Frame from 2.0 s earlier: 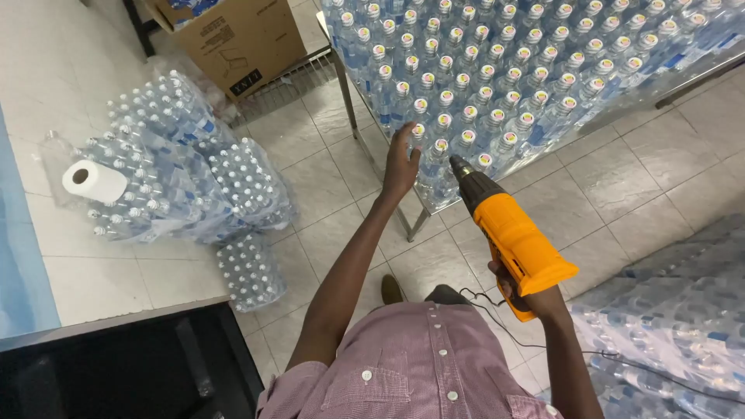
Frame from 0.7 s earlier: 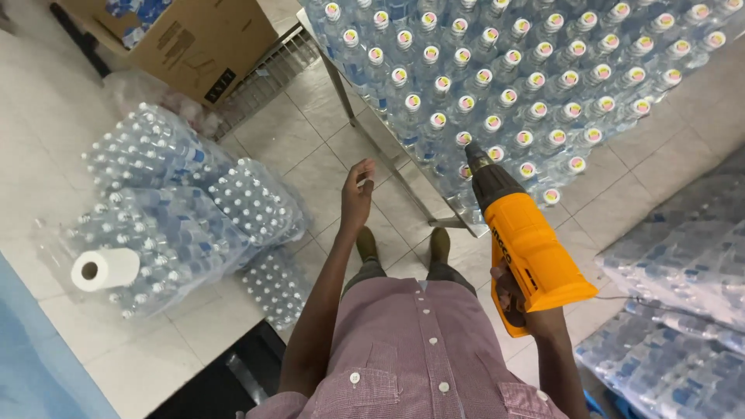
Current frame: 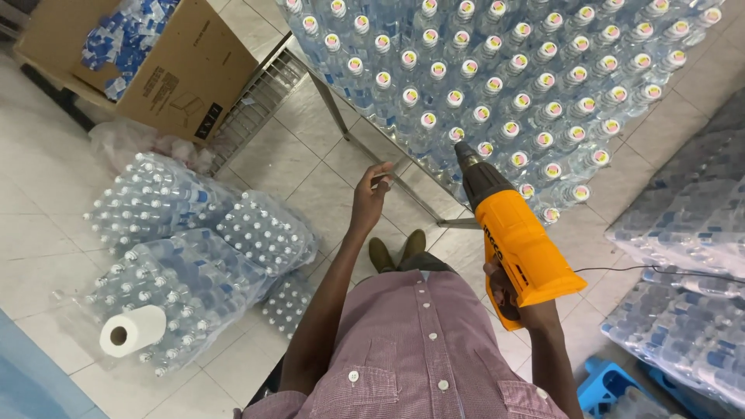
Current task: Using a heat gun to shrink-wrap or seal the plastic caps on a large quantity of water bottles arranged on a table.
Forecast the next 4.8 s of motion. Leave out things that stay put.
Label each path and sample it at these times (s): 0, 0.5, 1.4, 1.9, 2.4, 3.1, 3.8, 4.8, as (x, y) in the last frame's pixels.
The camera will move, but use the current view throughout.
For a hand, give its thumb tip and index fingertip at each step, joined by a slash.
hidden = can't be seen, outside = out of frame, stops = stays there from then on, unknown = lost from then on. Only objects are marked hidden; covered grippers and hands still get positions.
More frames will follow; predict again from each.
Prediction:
orange and black corded heat gun: (513, 235) (505, 213) (471, 181) (435, 159) (423, 139) (405, 99) (366, 62) (309, 19)
left hand: (385, 179)/(390, 164) (397, 160)/(399, 140) (330, 178)/(333, 167) (300, 141)/(308, 132) (310, 148)/(318, 144) (302, 150)/(310, 146) (280, 111)/(288, 108) outside
right hand: (494, 277)/(495, 274) (492, 253)/(494, 251) (441, 218)/(445, 218) (399, 192)/(406, 196) (391, 174)/(397, 176) (380, 137)/(384, 140) (344, 98)/(348, 100) (282, 49)/(287, 57)

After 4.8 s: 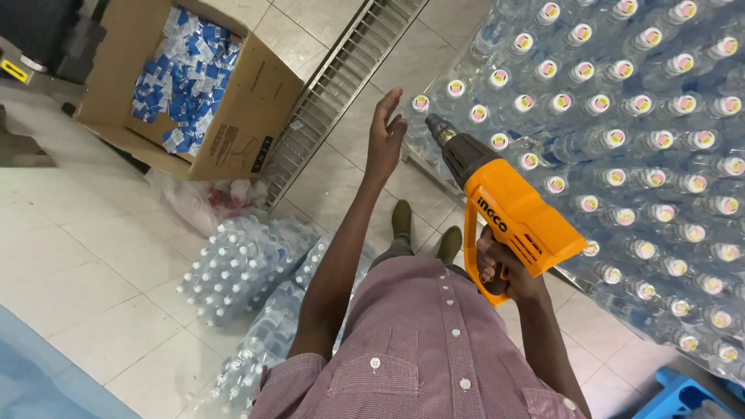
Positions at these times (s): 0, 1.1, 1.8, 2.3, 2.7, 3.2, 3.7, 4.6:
orange and black corded heat gun: (508, 206) outside outside outside outside outside outside outside
left hand: (405, 120)/(398, 89) (422, 168)/(390, 145) (626, 281)/(613, 248) outside outside (659, 314)/(659, 291) (652, 318)/(646, 287) (624, 318)/(616, 287)
right hand: (477, 241)/(479, 246) outside outside outside outside outside outside outside

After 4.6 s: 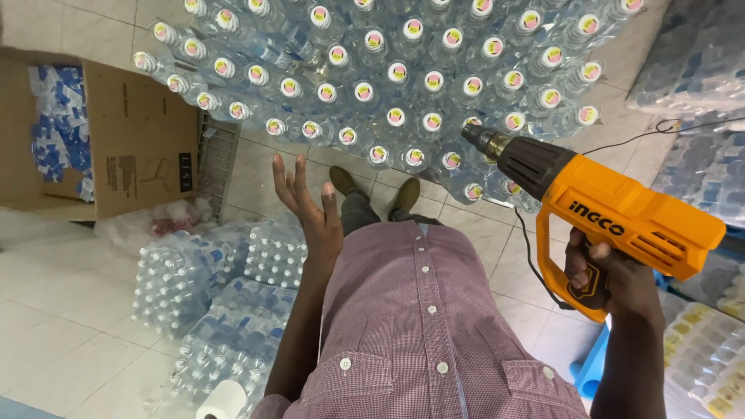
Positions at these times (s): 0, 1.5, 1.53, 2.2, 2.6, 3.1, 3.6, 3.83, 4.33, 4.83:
orange and black corded heat gun: (600, 204) (469, 164) (467, 163) (402, 140) (359, 133) (338, 116) (294, 101) (270, 87) (230, 64) (330, 129)
left hand: (326, 187)/(302, 159) (244, 154)/(229, 127) (242, 154)/(228, 127) (218, 152)/(201, 128) (199, 144)/(184, 120) (188, 138)/(161, 114) (165, 127)/(139, 104) (148, 115)/(124, 94) (111, 84)/(84, 62) (152, 50)/(115, 5)
right hand: (589, 251)/(574, 243) (459, 206)/(452, 203) (456, 204)/(449, 201) (395, 181)/(393, 181) (354, 172)/(353, 172) (333, 157)/(331, 155) (289, 142)/(288, 142) (265, 127)/(266, 127) (227, 104)/(229, 106) (306, 171)/(317, 172)

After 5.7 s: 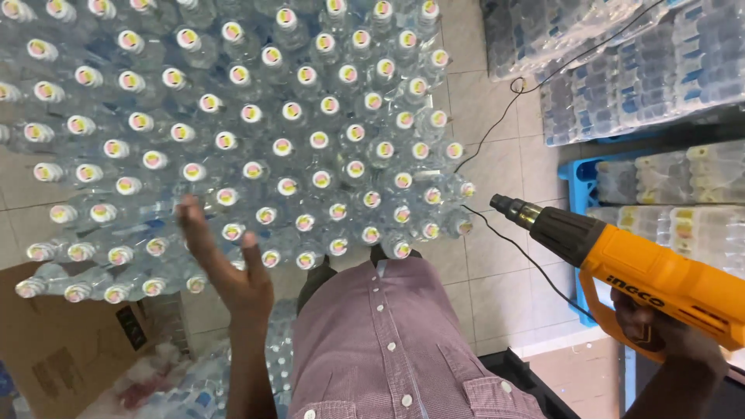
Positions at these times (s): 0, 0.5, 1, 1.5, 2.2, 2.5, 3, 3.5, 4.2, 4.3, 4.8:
orange and black corded heat gun: (643, 274) (671, 192) (617, 171) (600, 162) (565, 169) (557, 172) (536, 153) (514, 166) (465, 179) (458, 181) (412, 192)
left hand: (245, 236)/(191, 216) (472, 169)/(475, 133) (468, 163)/(474, 125) (391, 192)/(373, 162) (367, 217)/(348, 191) (354, 223)/(332, 199) (330, 236)/(310, 212) (315, 240)/(296, 215) (292, 241)/(273, 216) (287, 244)/(267, 217) (256, 250)/(229, 225)
right hand: (656, 296)/(640, 293) (670, 228)/(649, 223) (628, 204)/(609, 201) (609, 198)/(592, 196) (579, 204)/(562, 204) (570, 207)/(553, 207) (544, 189)/(532, 192) (526, 204)/(513, 207) (476, 216)/(468, 220) (469, 218)/(461, 222) (423, 227)/(417, 233)

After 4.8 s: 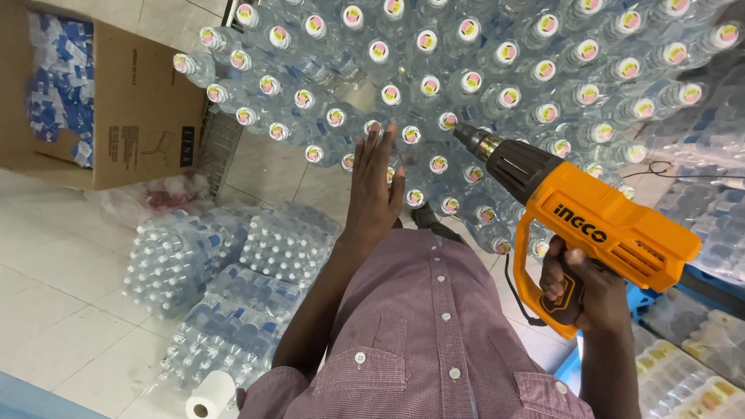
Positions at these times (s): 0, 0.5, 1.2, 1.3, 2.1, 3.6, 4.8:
orange and black corded heat gun: (584, 213) (556, 182) (504, 178) (503, 176) (422, 132) (346, 88) (470, 262)
left hand: (401, 166)/(395, 129) (369, 151)/(358, 112) (335, 144)/(319, 104) (334, 145)/(316, 105) (228, 88)/(216, 45) (189, 39)/outside (193, 21)/outside
right hand: (571, 251)/(553, 250) (537, 220)/(520, 222) (488, 218)/(476, 217) (489, 214)/(474, 212) (399, 165)/(390, 171) (331, 127)/(328, 136) (432, 291)/(433, 280)

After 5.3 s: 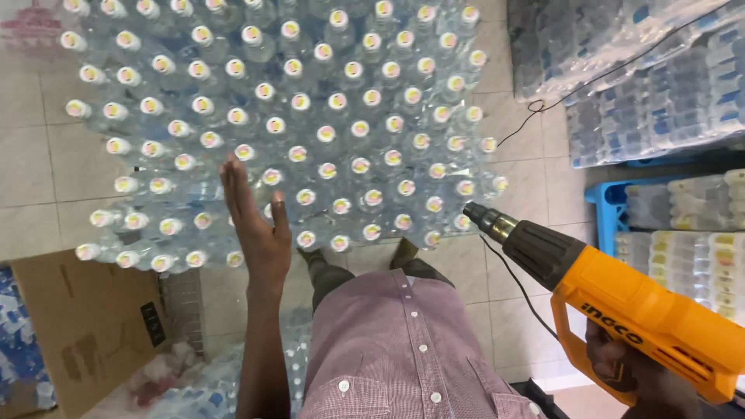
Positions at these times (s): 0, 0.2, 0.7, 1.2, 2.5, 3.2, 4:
orange and black corded heat gun: (619, 300) (684, 278) (680, 191) (651, 128) (571, 81) (535, 87) (476, 76)
left hand: (276, 194)/(236, 162) (392, 186)/(374, 149) (471, 122)/(505, 78) (471, 122)/(497, 61) (417, 186)/(412, 161) (390, 163)/(379, 138) (491, 194)/(501, 168)
right hand: (634, 312)/(597, 305) (677, 307)/(658, 298) (666, 224)/(662, 227) (648, 165)/(641, 168) (574, 118)/(585, 120) (548, 124)/(548, 124) (497, 110)/(500, 117)

